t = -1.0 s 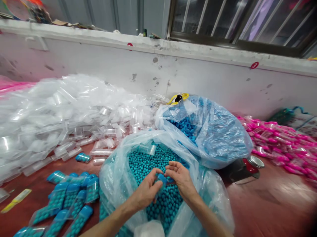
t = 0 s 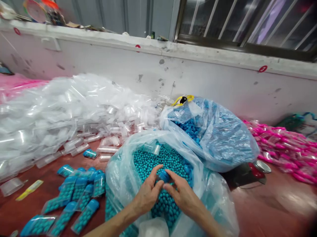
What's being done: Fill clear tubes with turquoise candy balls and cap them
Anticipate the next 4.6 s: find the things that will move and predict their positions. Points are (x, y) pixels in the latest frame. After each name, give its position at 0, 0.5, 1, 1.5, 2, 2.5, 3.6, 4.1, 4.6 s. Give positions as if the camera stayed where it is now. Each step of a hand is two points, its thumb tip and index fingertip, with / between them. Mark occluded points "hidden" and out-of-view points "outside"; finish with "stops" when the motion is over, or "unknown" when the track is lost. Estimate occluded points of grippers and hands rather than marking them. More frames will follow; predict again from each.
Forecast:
clear tube of turquoise candy with blue cap: (161, 178) (162, 182) (135, 169) hidden hidden hidden hidden hidden hidden
bunch of filled blue-capped tubes: (74, 194) (74, 194) (74, 194) (65, 198) (63, 195) (53, 198) (39, 195) outside hidden
left hand: (163, 180)/(164, 167) (165, 179)/(166, 174) (133, 171)/(136, 162) (99, 186)/(108, 173) outside/(67, 224) (102, 183)/(101, 171) (70, 181)/(68, 170) (51, 217)/(50, 208) (86, 163)/(93, 154)
right hand: (163, 186)/(162, 171) (157, 196)/(160, 172) (159, 194)/(158, 170) (159, 196)/(154, 185) (158, 200)/(154, 191) (161, 200)/(159, 190) unknown

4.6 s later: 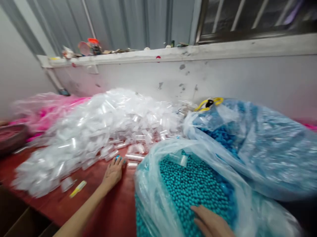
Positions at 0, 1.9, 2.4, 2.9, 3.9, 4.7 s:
clear plastic tube: hidden (179, 172) (179, 172) (179, 172) (177, 169) (196, 187)
left hand: (119, 168)/(124, 160) (190, 204)/(193, 207) (229, 232)/(233, 226) (211, 219)/(218, 216) (168, 183)/(176, 176) (190, 180)/(186, 180)

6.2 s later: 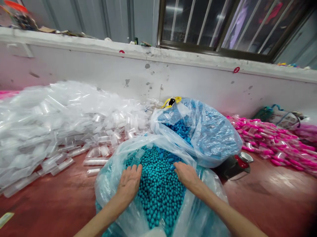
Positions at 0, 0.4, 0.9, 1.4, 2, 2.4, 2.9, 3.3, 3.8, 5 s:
clear plastic tube: hidden hidden hidden (158, 180) (153, 185) (149, 184) (151, 188) stops
blue cap: hidden hidden hidden hidden hidden (162, 189) (159, 175) (155, 181) stops
left hand: (134, 177)/(141, 168) (137, 172)/(142, 168) (161, 189)/(160, 186) (161, 175)/(159, 174) (157, 177)/(155, 179) (152, 179)/(152, 177) (155, 182)/(153, 183) (157, 185)/(156, 181) (156, 183)/(154, 176) (157, 185)/(156, 174)
right hand: (175, 170)/(173, 170) (171, 169)/(168, 164) (170, 174)/(170, 172) (178, 177)/(173, 174) (174, 186)/(172, 190) (166, 183)/(170, 181) (163, 179)/(162, 179) (161, 183)/(154, 186) (161, 183)/(156, 190) (150, 212)/(152, 174)

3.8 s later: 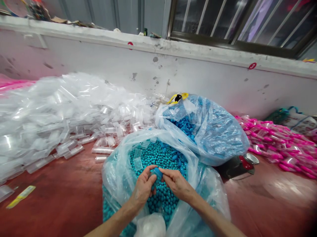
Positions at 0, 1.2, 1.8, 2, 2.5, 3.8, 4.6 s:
clear plastic tube: (155, 179) (155, 179) (157, 184) (144, 179) (75, 171) stops
blue cap: (157, 172) (156, 172) (157, 177) (146, 174) (73, 167) stops
clear plastic tube: (138, 163) (138, 163) (138, 163) (138, 163) hidden (169, 173) hidden
left hand: (157, 174)/(156, 168) (158, 176)/(158, 166) (160, 179)/(162, 175) (146, 178)/(148, 172) (130, 168)/(130, 160) (177, 169)/(175, 171) (174, 169)/(171, 170)
right hand: (163, 175)/(157, 181) (151, 199)/(155, 166) (150, 196)/(157, 171) (150, 207)/(151, 172) (138, 172)/(133, 162) (180, 164)/(178, 164) (179, 169)/(176, 169)

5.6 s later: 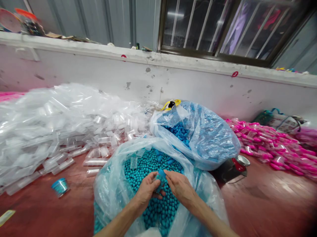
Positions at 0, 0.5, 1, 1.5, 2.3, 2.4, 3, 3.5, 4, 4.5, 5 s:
clear plastic tube: (159, 184) (159, 184) (161, 181) (159, 184) (156, 188) (156, 185) (156, 189) (101, 186) outside stops
blue cap: (161, 174) (161, 176) (163, 174) (161, 177) (158, 182) (157, 178) (156, 182) (105, 181) outside stops
left hand: (162, 179)/(162, 175) (161, 179)/(160, 172) (164, 178)/(159, 167) (164, 183)/(158, 170) (160, 183)/(158, 179) (158, 182)/(156, 174) (160, 185)/(161, 182) (105, 183)/(106, 174) (139, 159)/(137, 156) (159, 173)/(157, 171) (164, 169)/(164, 169)
right hand: (168, 176)/(162, 175) (166, 176)/(161, 179) (170, 173)/(164, 171) (167, 179)/(162, 183) (163, 178)/(159, 169) (160, 185)/(154, 173) (154, 206)/(156, 177) (154, 201)/(150, 184) (169, 171)/(168, 165) (169, 170)/(170, 169) (171, 176)/(167, 172)

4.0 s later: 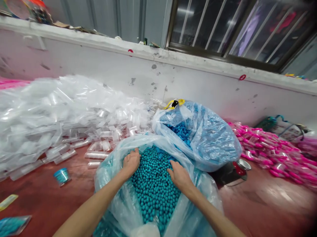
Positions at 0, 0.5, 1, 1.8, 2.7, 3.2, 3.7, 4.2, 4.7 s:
clear plastic tube: (136, 153) hidden hidden (151, 175) (154, 182) (156, 189) (154, 186) (152, 186) (155, 193)
blue cap: hidden hidden hidden (161, 169) (158, 176) (159, 183) (156, 179) (154, 178) (158, 186)
left hand: (140, 155)/(137, 152) (158, 171)/(157, 168) (164, 167)/(164, 167) (155, 169)/(153, 170) (157, 176)/(156, 172) (160, 189)/(161, 177) (160, 181)/(156, 173) (156, 177)/(154, 173) (159, 189)/(159, 182)
right hand: (169, 169)/(168, 163) (169, 168)/(170, 168) (171, 174)/(166, 170) (165, 173)/(160, 169) (160, 171)/(163, 181) (161, 182)/(167, 190) (161, 179)/(156, 183) (159, 189)/(154, 177) (166, 192)/(162, 182)

